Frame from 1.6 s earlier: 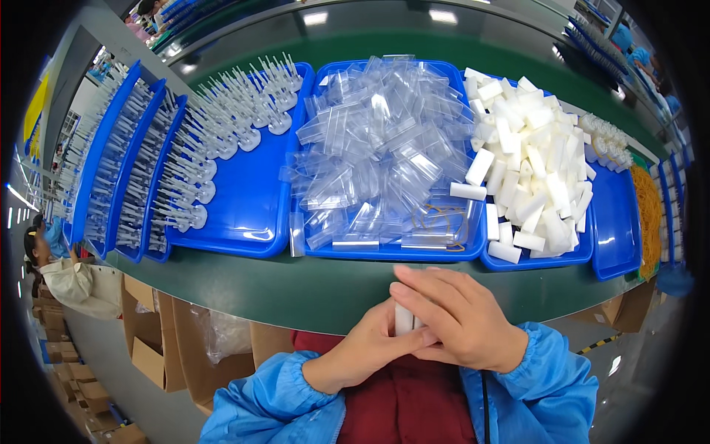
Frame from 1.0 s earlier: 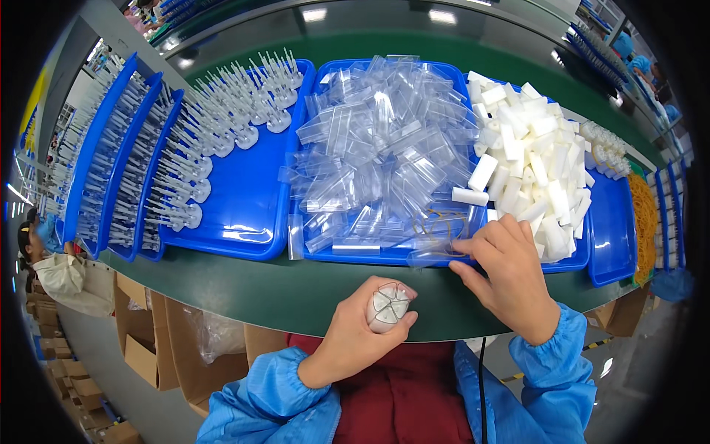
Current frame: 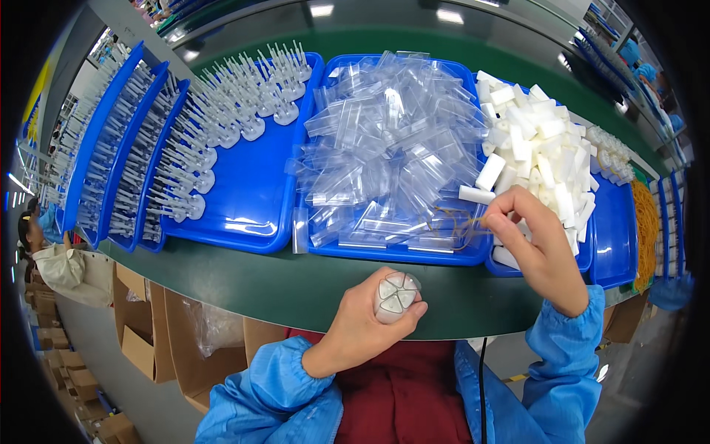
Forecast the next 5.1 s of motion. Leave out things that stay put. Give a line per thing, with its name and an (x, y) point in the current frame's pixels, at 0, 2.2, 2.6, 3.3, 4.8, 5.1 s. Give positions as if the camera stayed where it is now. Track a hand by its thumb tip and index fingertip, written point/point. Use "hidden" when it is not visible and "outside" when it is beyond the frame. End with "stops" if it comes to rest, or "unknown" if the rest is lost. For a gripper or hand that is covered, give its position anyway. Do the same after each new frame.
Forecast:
round bundle of white wedges: (396, 296) (384, 319) (424, 333) (365, 312) (400, 321) (402, 322)
yellow rubber band: (470, 228) hidden (400, 334) (353, 331) (383, 331) (385, 334)
left hand: (422, 310)/(412, 294) (413, 328)/(425, 305) (430, 328)/(415, 245) (396, 326)/(385, 295) (418, 332)/(416, 307) (424, 335)/(418, 310)
right hand: (487, 225)/(490, 227) (429, 378)/(410, 306) (407, 347)/(400, 307) (482, 305)/(478, 285) (525, 265)/(528, 263) (521, 252)/(531, 253)

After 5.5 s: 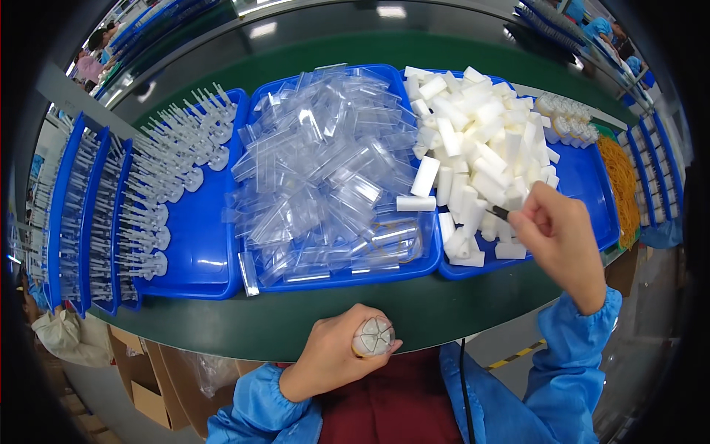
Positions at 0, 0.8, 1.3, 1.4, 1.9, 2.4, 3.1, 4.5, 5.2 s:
round bundle of white wedges: (374, 337) (384, 339) (391, 342) (394, 342) (392, 337) (392, 334) (399, 332) (400, 333) (356, 322)
yellow rubber band: (358, 352) (374, 362) (379, 358) (381, 358) (382, 351) (383, 348) (391, 346) (393, 339) (356, 333)
metal tweezers: (501, 213) (487, 269) (473, 306) (465, 311) (462, 312) (457, 306) (459, 299) (485, 285) (437, 306)
left hand: (394, 346)/(383, 325) (418, 361)/(413, 341) (413, 359)/(396, 330) (416, 359)/(398, 330) (411, 353)/(396, 325) (413, 347)/(395, 323) (418, 348)/(399, 319) (413, 364)/(401, 311) (374, 346)/(347, 291)
right hand: (518, 220)/(533, 226) (414, 344)/(418, 329) (439, 324)/(446, 306) (423, 334)/(429, 315) (415, 338)/(421, 321) (415, 332)/(422, 310) (416, 329)/(423, 312) (465, 292)/(473, 278) (443, 318)/(440, 303)

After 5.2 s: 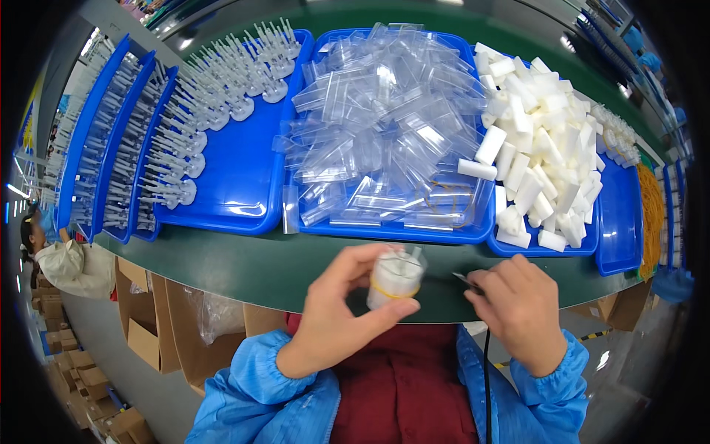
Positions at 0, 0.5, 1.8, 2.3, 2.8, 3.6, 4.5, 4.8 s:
round bundle of white wedges: (395, 281) (422, 302) (631, 158) hidden hidden hidden hidden hidden
yellow rubber band: (393, 293) (423, 305) hidden hidden hidden hidden hidden hidden
metal tweezers: (470, 283) (457, 264) stops
white foam wedge: hidden hidden hidden hidden hidden (548, 227) (456, 267) (443, 272)
left hand: (409, 310)/(391, 247) (420, 307)/(432, 272) (351, 344)/(359, 337) (305, 312)/(304, 309) (289, 362)/(285, 358) (203, 204)/(193, 197) (391, 294)/(403, 275) (403, 298)/(412, 280)
right hand: (477, 295)/(480, 278) (414, 332)/(430, 263) (628, 157)/(642, 142) (590, 150)/(608, 126) (606, 146)/(620, 124) (539, 229)/(547, 203) (444, 269)/(448, 245) (432, 287)/(432, 265)

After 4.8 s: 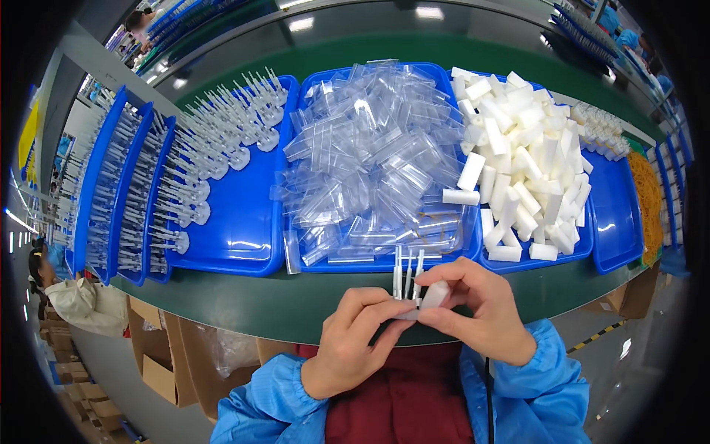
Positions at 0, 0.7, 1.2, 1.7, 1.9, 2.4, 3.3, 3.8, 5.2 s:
plastic base with prongs: (406, 297) (398, 301) (422, 322) (412, 313) (406, 312) (408, 308) (417, 310) (430, 319) (414, 310)
white foam wedge: (435, 296) (402, 325) (451, 272) (440, 306) (430, 323) (425, 301) (431, 306) (444, 313) (429, 303)
white foam wedge: hidden hidden hidden hidden hidden hidden (497, 243) (475, 252) (419, 294)
left hand: (402, 323)/(407, 306) (403, 319)/(405, 306) (415, 348)/(430, 335) (401, 330)/(409, 316) (390, 328)/(395, 324) (396, 328)/(400, 321) (409, 333)/(414, 321) (414, 343)/(429, 333) (402, 333)/(419, 320)
right hand: (426, 312)/(424, 291) (423, 319)/(415, 310) (465, 265)/(449, 239) (451, 300)/(434, 272) (444, 318)/(432, 300) (496, 273)/(491, 254) (514, 251)/(497, 227) (478, 254)/(475, 220) (497, 228)/(495, 203)

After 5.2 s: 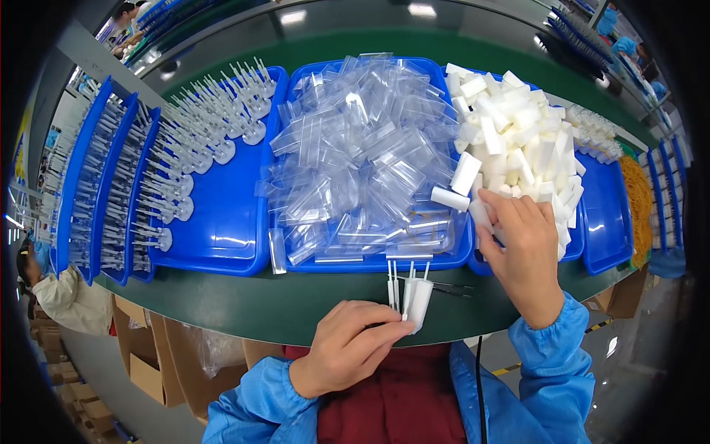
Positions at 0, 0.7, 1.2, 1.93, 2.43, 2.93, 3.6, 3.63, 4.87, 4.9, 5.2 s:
plastic base with prongs: (404, 311) (410, 321) (405, 330) (408, 319) (410, 314) (414, 333) (397, 329) (396, 328) (393, 335) (392, 333) (381, 332)
white foam wedge: (483, 214) (431, 290) (413, 323) hidden hidden hidden hidden hidden hidden hidden hidden
white foam wedge: (449, 199) (449, 199) (449, 199) (422, 285) (419, 329) (436, 305) (411, 316) (411, 315) hidden hidden hidden
white foam wedge: hidden hidden hidden hidden hidden hidden hidden hidden (412, 283) (407, 296) (389, 313)
left hand: (391, 334)/(409, 322) (392, 345)/(417, 334) (396, 344)/(399, 331) (400, 342)/(416, 330) (401, 345)/(413, 332) (397, 367)/(426, 349) (387, 350)/(396, 342) (386, 350)/(397, 340) (376, 359)/(401, 341) (376, 360)/(402, 341) (378, 344)/(376, 331)
right hand: (488, 227)/(486, 203) (441, 286)/(434, 260) (421, 324)/(409, 297) (427, 293)/(436, 280) (422, 340)/(418, 323) (447, 294)/(446, 270) (458, 297)/(453, 268) (475, 275)/(475, 246) (422, 281)/(417, 262) (419, 287)/(414, 273) (404, 323)/(392, 302)

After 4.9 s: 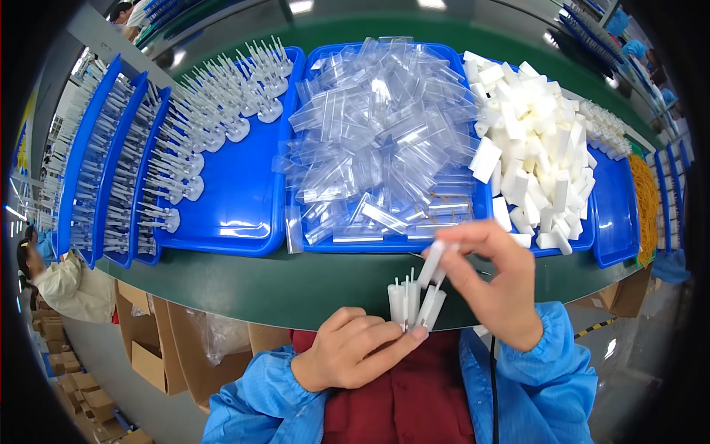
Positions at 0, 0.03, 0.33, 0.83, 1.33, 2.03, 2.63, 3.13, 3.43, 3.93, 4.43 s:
plastic base with prongs: (410, 319) (409, 317) (401, 315) (406, 313) (409, 306) (414, 302) (424, 322) (420, 328) (420, 324) (419, 318) (419, 331)
white foam wedge: (434, 264) (428, 277) (412, 294) hidden hidden hidden hidden hidden hidden hidden hidden
white foam wedge: hidden hidden hidden hidden (509, 207) (418, 322) (440, 299) (418, 314) hidden hidden hidden
left hand: (391, 345)/(419, 325) (392, 345)/(420, 325) (395, 328)/(395, 313) (395, 328)/(405, 320) (393, 327)/(414, 310) (402, 336)/(411, 326) (398, 346)/(429, 335) (397, 344)/(414, 334) (412, 337)/(404, 289) (413, 339)/(417, 302) (411, 343)/(421, 315)
right hand: (443, 263)/(440, 242) (440, 269)/(436, 253) (426, 305)/(417, 281) (466, 273)/(461, 242) (510, 212)/(510, 191) (420, 330)/(410, 307) (449, 286)/(441, 269) (438, 312)/(425, 292) (444, 321)/(444, 306) (429, 328)/(447, 302) (421, 356)/(430, 332)

